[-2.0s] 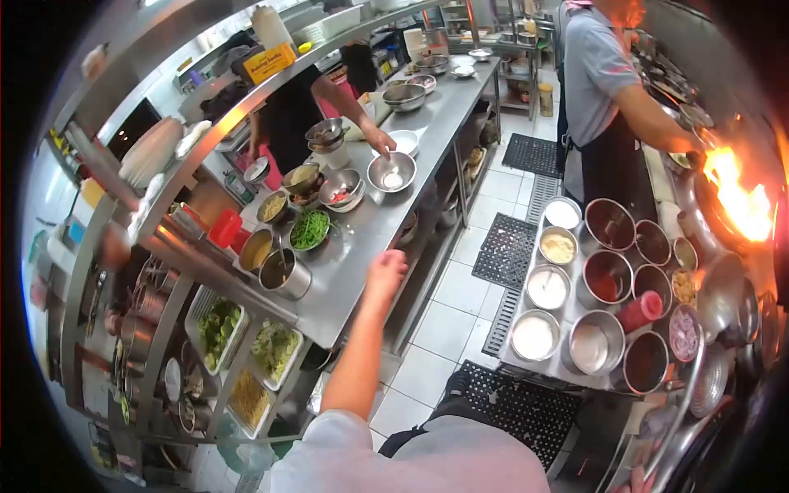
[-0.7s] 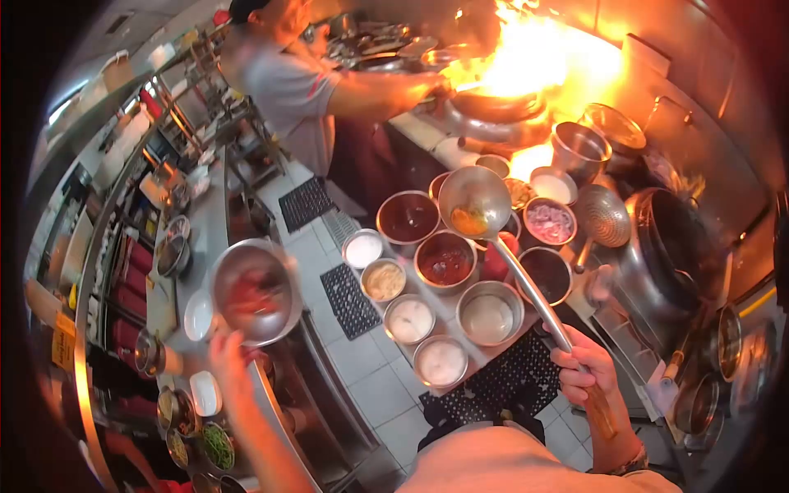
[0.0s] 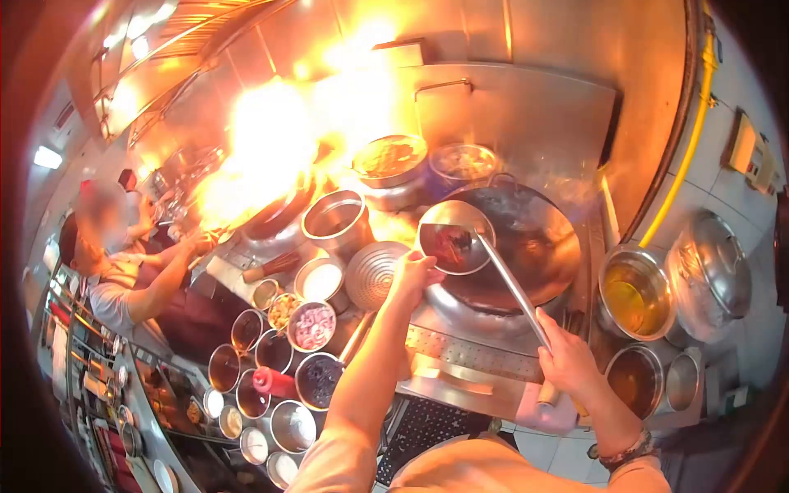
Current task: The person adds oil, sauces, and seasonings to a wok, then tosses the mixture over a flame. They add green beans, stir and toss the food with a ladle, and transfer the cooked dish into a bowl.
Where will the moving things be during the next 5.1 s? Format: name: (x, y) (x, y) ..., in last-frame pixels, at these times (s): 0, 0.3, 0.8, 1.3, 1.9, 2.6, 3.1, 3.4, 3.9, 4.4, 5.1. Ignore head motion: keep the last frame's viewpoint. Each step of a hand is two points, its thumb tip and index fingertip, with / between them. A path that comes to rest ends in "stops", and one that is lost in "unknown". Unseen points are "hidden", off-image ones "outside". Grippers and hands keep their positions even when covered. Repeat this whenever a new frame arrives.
small steel mixing bowl: (456, 237) (495, 219) (413, 231) (218, 441) outside hidden hidden hidden outside stops
long steel ladle with wooden grip: (503, 274) (540, 262) (535, 250) hidden hidden (520, 272) (538, 272) (535, 256) (441, 251) (251, 328) (247, 336)
left hand: (433, 258)/(431, 260) (469, 232)/(469, 228) (408, 263)/(404, 266) (240, 463)/(245, 466) outside (398, 490)/(400, 492) (396, 482)/(395, 481) (329, 437)/(324, 425) (238, 346)/(234, 355) (241, 361)/(247, 372) (233, 361)/(242, 372)
right hand: (543, 350)/(541, 309) (575, 338)/(573, 303) (558, 300)/(557, 273) (540, 301)/(533, 275) (489, 350)/(482, 324) (548, 328)/(545, 306) (600, 319)/(582, 295) (585, 310)/(571, 285) (494, 353)/(505, 316) (282, 362)/(283, 343) (275, 351)/(277, 346)

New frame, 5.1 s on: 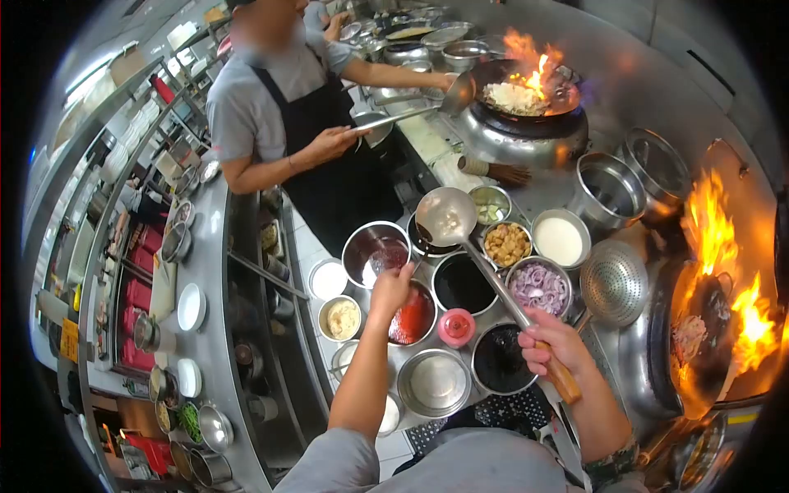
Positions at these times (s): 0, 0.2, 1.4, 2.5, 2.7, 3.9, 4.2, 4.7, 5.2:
long steel ladle with wooden grip: (486, 271) (548, 268) (709, 400) (716, 418) (716, 406) (720, 388) (700, 394) (712, 380) (712, 401)
red squeeze bottle: (456, 328) (456, 328) (678, 375) (688, 351) (685, 342) (690, 391) (576, 440) (456, 343) hidden
left hand: (413, 266)/(409, 282) (430, 332)/(415, 303) (687, 393)/(699, 341) (698, 369)/(706, 352) (693, 364)/(708, 336) (708, 397)/(715, 350) (595, 441)/(577, 398) (476, 339)/(430, 320) (519, 244)/(526, 233)
right hand: (531, 328)/(517, 309) (596, 368)/(581, 337) (684, 443)/(692, 428) (690, 462)/(694, 447) (683, 457)/(695, 440) (688, 443)/(705, 421) (692, 460)/(704, 433) (688, 448)/(702, 423) (683, 480)/(700, 456)

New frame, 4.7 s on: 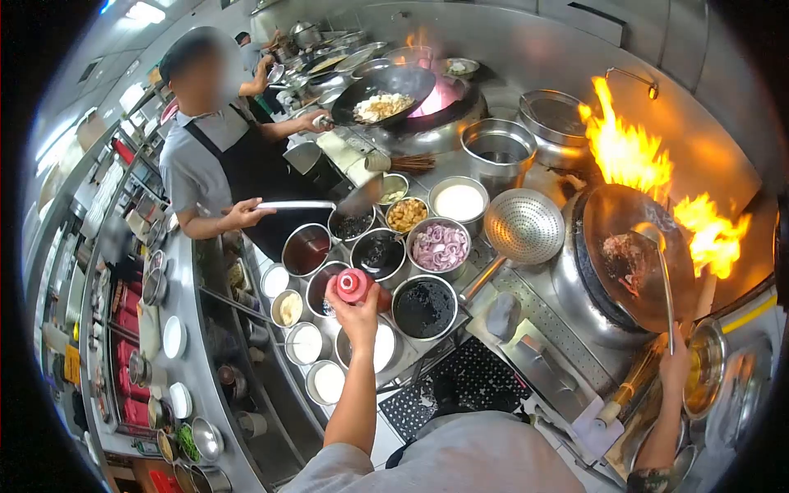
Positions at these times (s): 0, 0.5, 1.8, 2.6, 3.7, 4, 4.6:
long steel ladle with wooden grip: (667, 283) (675, 303) (537, 244) (670, 303) (672, 288) (662, 301) (711, 318)
large black wok: (636, 256) (636, 256) (636, 256) (643, 265) (647, 259) (647, 259) (644, 281)
left hand: (375, 285)/(334, 275) (415, 212)/(421, 202) (480, 146)/(478, 137) (636, 322)/(626, 316) (449, 404)/(444, 404) (491, 399)/(482, 396) (641, 350)/(632, 342)
right hand: (669, 361)/(676, 331) (678, 395)/(688, 364) (559, 328)/(553, 306) (690, 362)/(690, 339) (664, 347)/(672, 329) (661, 359)/(663, 342) (703, 393)/(715, 365)

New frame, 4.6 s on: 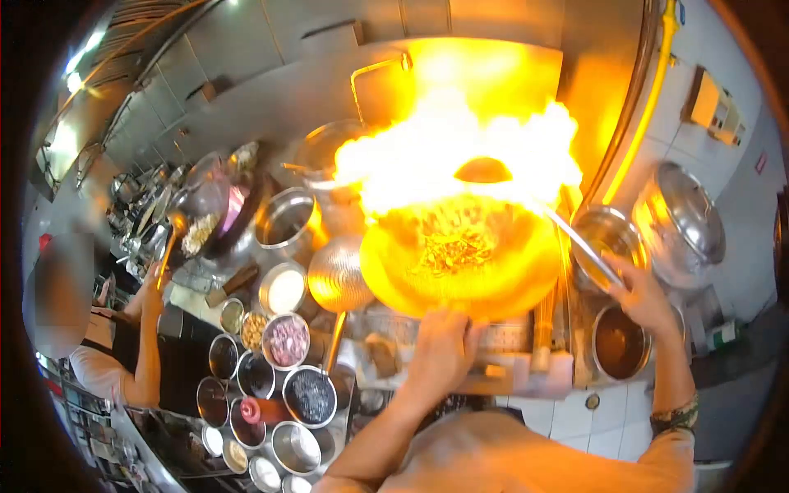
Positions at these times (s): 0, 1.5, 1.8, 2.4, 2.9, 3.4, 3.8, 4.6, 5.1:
long steel ladle with wooden grip: (561, 226) (343, 420) (339, 422) (410, 281) (510, 219) (502, 230) (500, 226) (530, 225) (511, 235)
large black wok: (460, 253) (461, 224) (461, 224) (461, 224) (461, 224) (461, 224) (461, 224) (462, 243) (462, 230)
left hand: (483, 326)/(468, 326) (398, 471)/(389, 461) (394, 476)/(387, 466) (397, 458)/(388, 449) (440, 411)/(430, 400) (452, 356)/(445, 338) (436, 354)/(433, 337) (486, 311)/(474, 313) (481, 307)/(470, 307)
right hand: (610, 290)/(603, 258) (427, 463)/(409, 432) (422, 469)/(405, 438) (492, 392)/(483, 348) (535, 268)/(533, 244) (537, 283)/(530, 260) (529, 293)/(532, 262) (594, 292)/(584, 259) (534, 291)/(532, 267)

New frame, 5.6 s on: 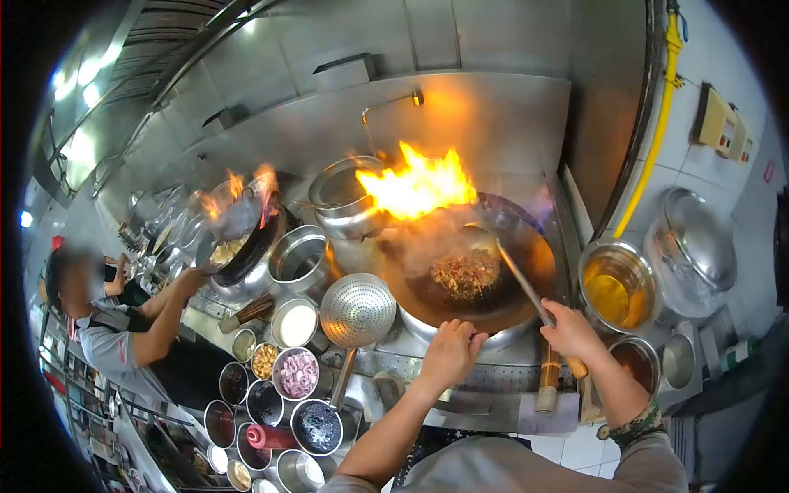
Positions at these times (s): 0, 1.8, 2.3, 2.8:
long steel ladle with wooden grip: (515, 272) hidden hidden (504, 294)

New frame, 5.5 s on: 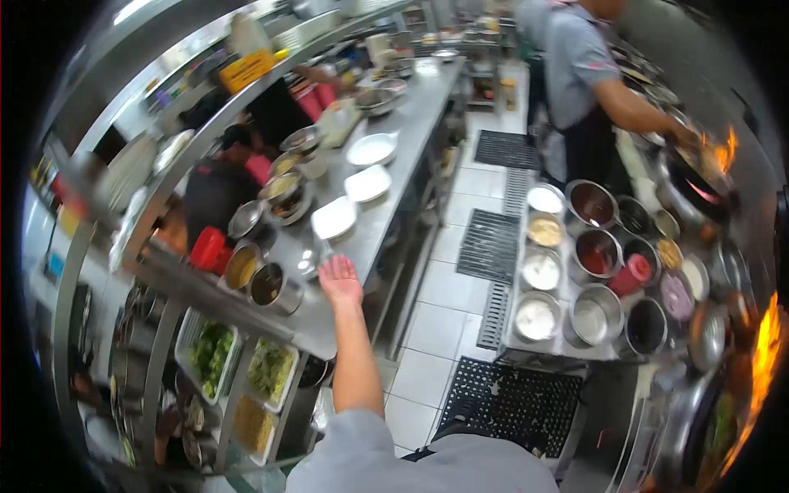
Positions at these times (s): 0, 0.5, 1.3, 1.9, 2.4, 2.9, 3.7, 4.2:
large black wok: (715, 431) (715, 431) (717, 429) (721, 427) (725, 426) (721, 427) (732, 424) (739, 415)
pile of green beans: (722, 429) hidden hidden hidden hidden hidden (734, 423) (742, 412)

